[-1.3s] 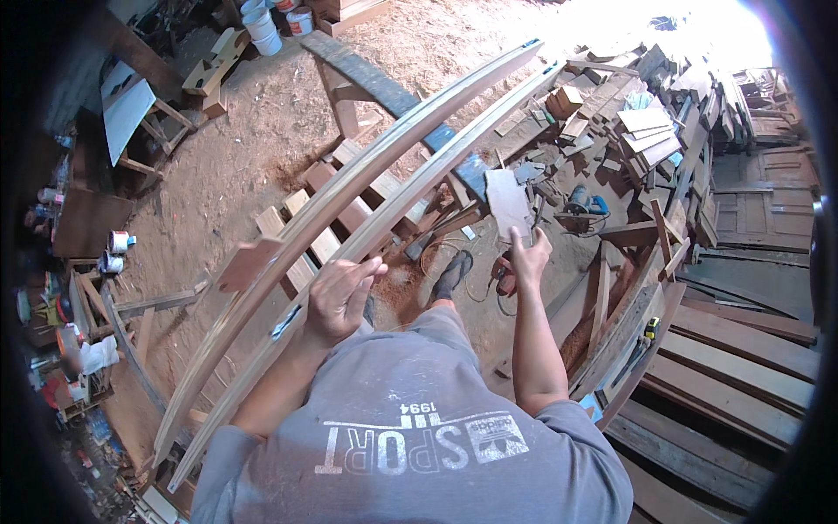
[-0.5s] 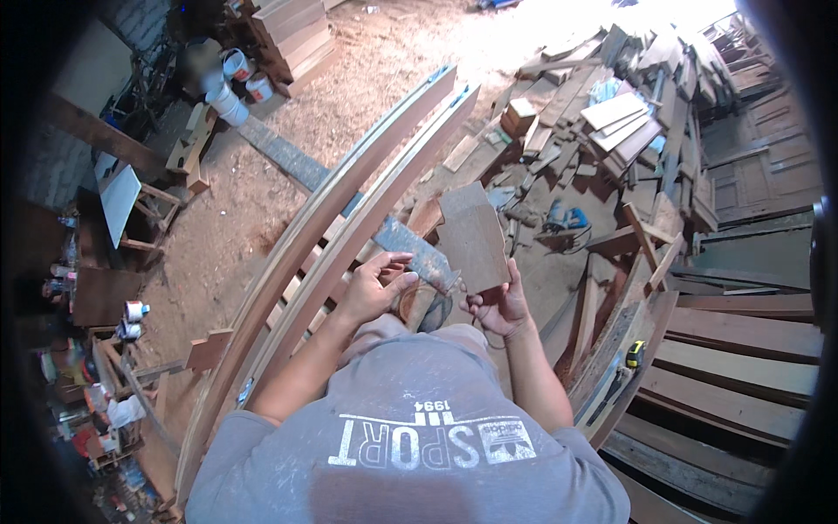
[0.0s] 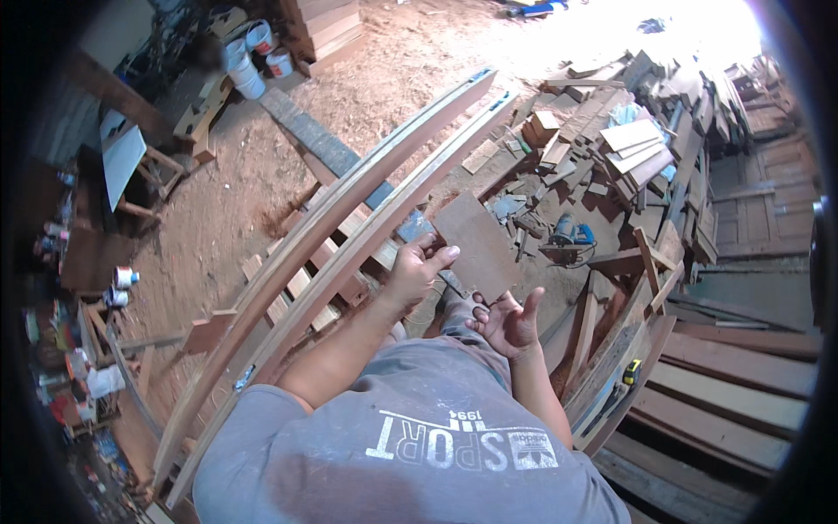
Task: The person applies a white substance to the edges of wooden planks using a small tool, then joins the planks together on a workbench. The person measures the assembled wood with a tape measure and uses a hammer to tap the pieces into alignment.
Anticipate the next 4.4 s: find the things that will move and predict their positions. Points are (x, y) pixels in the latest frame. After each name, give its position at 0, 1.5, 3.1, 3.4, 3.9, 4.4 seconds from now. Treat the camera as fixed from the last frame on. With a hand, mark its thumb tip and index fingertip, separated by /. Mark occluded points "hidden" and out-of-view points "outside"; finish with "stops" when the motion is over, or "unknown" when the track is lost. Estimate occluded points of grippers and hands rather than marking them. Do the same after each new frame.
small flat wooden piece: (477, 246) (554, 117) (550, 128) (580, 131) (518, 173) (502, 106)
long wooden plank with inset blocks: (291, 252) (291, 252) (337, 208) (350, 195) (360, 173) (360, 173)
left hand: (455, 249)/(458, 241) (418, 169)/(384, 143) (403, 172)/(377, 143) (401, 170)/(378, 141) (492, 160)/(493, 126) (500, 125)/(491, 107)
right hand: (535, 286)/(488, 275) (570, 91)/(557, 91) (555, 104)/(542, 107) (567, 113)/(564, 119) (513, 138)/(502, 146) (499, 125)/(515, 85)

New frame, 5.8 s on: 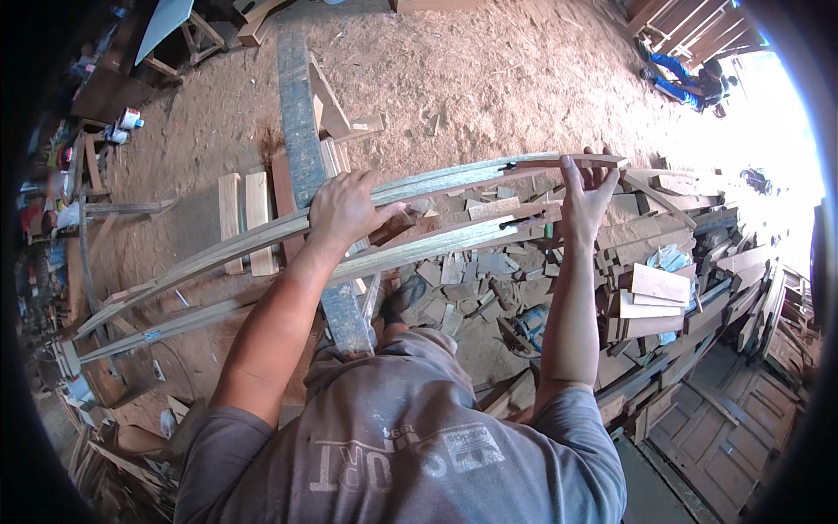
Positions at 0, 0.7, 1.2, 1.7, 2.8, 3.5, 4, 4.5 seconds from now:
small flat wooden piece: (566, 161) (556, 153) (537, 155) (545, 155) (500, 187) (500, 187) (500, 187) hidden
long grooved wooden plank: (262, 296) (262, 296) (262, 296) (262, 296) (262, 296) (153, 337) (164, 347) (153, 347)
long wooden plank with inset blocks: (262, 236) (253, 239) (256, 237) (254, 243) (146, 276) stops
left hand: (400, 207)/(372, 176) (403, 207)/(379, 177) (402, 207)/(376, 180) (400, 207)/(375, 178) (316, 325)/(310, 329) (128, 334)/(138, 330) (149, 343)/(157, 336) (149, 359)/(159, 340)
right hand: (561, 158)/(603, 147) (541, 153)/(596, 144) (520, 160)/(582, 146) (517, 159)/(579, 146) (364, 248)/(371, 234) (241, 314)/(237, 289) (249, 343)/(232, 305) (235, 316)/(252, 297)

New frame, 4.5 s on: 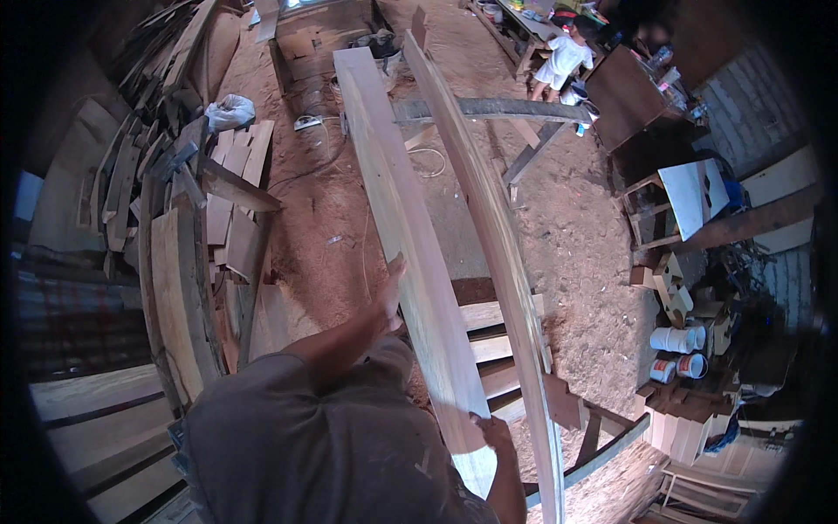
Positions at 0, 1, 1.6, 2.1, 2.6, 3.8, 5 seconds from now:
long grooved wooden plank: (416, 259) (430, 279) (444, 255) (553, 244) (583, 224) (580, 233) (593, 308)
left hand: (405, 259)/(421, 266) (404, 247)/(438, 255) (412, 232)/(454, 239) (529, 238)/(554, 243) (563, 219)/(585, 230) (560, 219)/(580, 231) (561, 378)/(567, 364)
right hand: (471, 418)/(481, 422) (476, 430)/(497, 433) (485, 429)/(504, 439) (591, 477)/(593, 490) (616, 477)/(624, 498) (618, 462)/(632, 477) (605, 458)/(626, 465)

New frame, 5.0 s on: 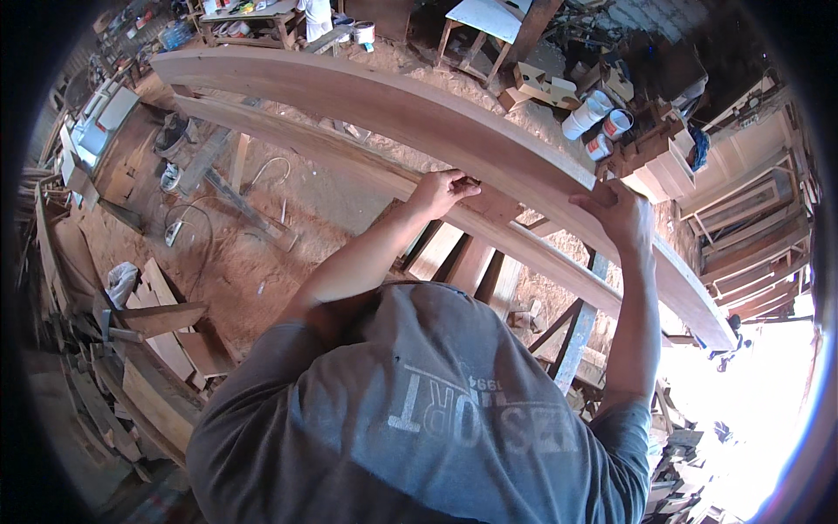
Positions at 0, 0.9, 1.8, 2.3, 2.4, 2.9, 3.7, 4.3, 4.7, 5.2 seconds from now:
long grooved wooden plank: (452, 128) (529, 176) (567, 210) (611, 209) (608, 202) (607, 200) (602, 241) (599, 248) (610, 259) (517, 200)
left hand: (478, 192)/(474, 181) (476, 221)/(463, 206) (495, 176)/(488, 130) (486, 137)/(488, 106) (484, 131)/(488, 101) (504, 133)/(502, 110) (491, 180)/(499, 144) (515, 210)/(519, 170) (547, 212)/(544, 164) (416, 71)/(410, 68)
right hand: (574, 201)/(605, 195) (548, 193)/(577, 189) (695, 193)/(685, 204) (670, 192)/(662, 196) (672, 201)/(671, 202) (632, 301)/(627, 299) (665, 373)/(671, 359) (711, 268)/(709, 265) (688, 251)/(676, 260) (658, 234)/(660, 241)

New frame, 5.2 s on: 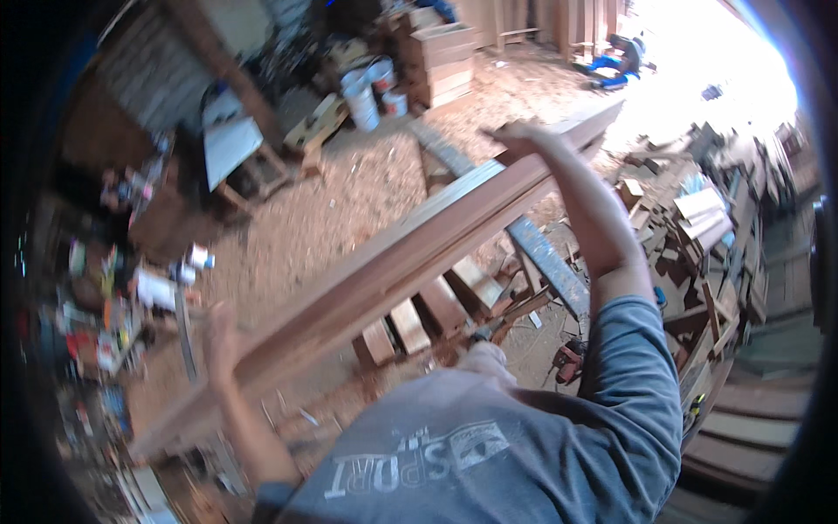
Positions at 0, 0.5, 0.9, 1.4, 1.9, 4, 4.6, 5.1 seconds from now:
small flat wooden piece: hidden hidden hidden hidden (616, 187) (585, 166) stops
long grooved wooden plank: (380, 262) (309, 314) (294, 335) (331, 357) (369, 347) (338, 285) (249, 348) (249, 348)
long wooden plank with inset blocks: (399, 291) (399, 291) (312, 362) (369, 385) (414, 401) (381, 357) (279, 406) (279, 406)
left hand: (227, 311)/(227, 304) (250, 298)/(246, 308) (280, 326)/(265, 317) (308, 395)/(295, 370) (336, 391)/(317, 370) (317, 320)/(297, 303) (340, 380)/(315, 360) (339, 380)/(312, 362)
right hand: (479, 131)/(493, 125) (385, 185)/(409, 201) (402, 170)/(429, 178) (424, 324)/(418, 323) (465, 374)/(444, 380) (479, 293)/(517, 296) (466, 286)/(492, 267) (358, 271)/(360, 249)

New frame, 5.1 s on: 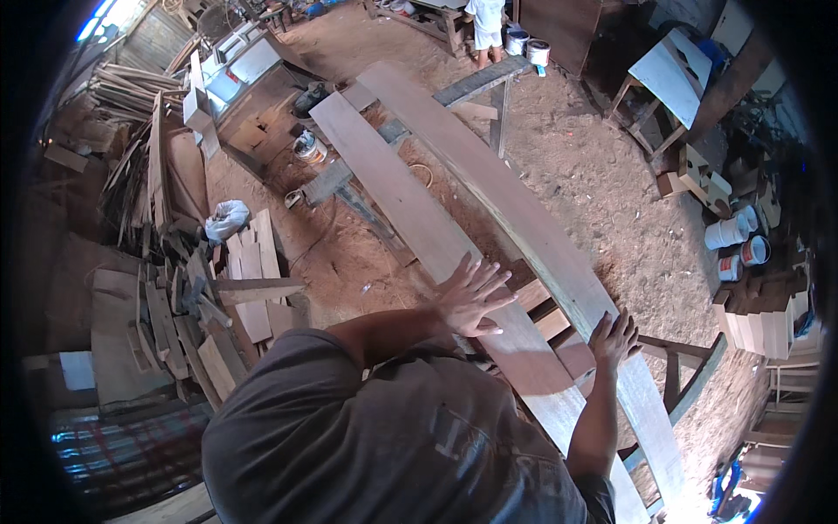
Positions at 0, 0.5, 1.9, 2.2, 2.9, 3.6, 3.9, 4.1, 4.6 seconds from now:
small flat wooden piece: (655, 507) (655, 507) (655, 507) (655, 507) (658, 506) (669, 496) (671, 496) (669, 497) (662, 506)
long grooved wooden plank: (526, 223) (526, 223) (526, 223) (526, 223) (616, 344) (607, 329) (609, 324) (607, 323) (622, 327)
long wooden plank with inset blocks: (452, 262) (452, 262) (452, 262) (452, 262) (541, 375) (530, 363) (535, 364) (522, 360) (542, 355)
left hand: (499, 330)/(514, 293) (500, 333)/(515, 294) (487, 334)/(516, 299) (512, 329)/(539, 299) (603, 283)/(580, 257) (601, 278)/(575, 252) (608, 283)/(583, 258) (607, 289)/(582, 265) (610, 293)/(616, 270)
right hand: (607, 315)/(626, 308) (611, 315)/(627, 310) (623, 355)/(642, 363) (631, 375)/(641, 380) (567, 434)/(559, 410) (575, 430)/(555, 410) (581, 436)/(562, 410) (583, 438)/(565, 414) (571, 439)/(566, 414)

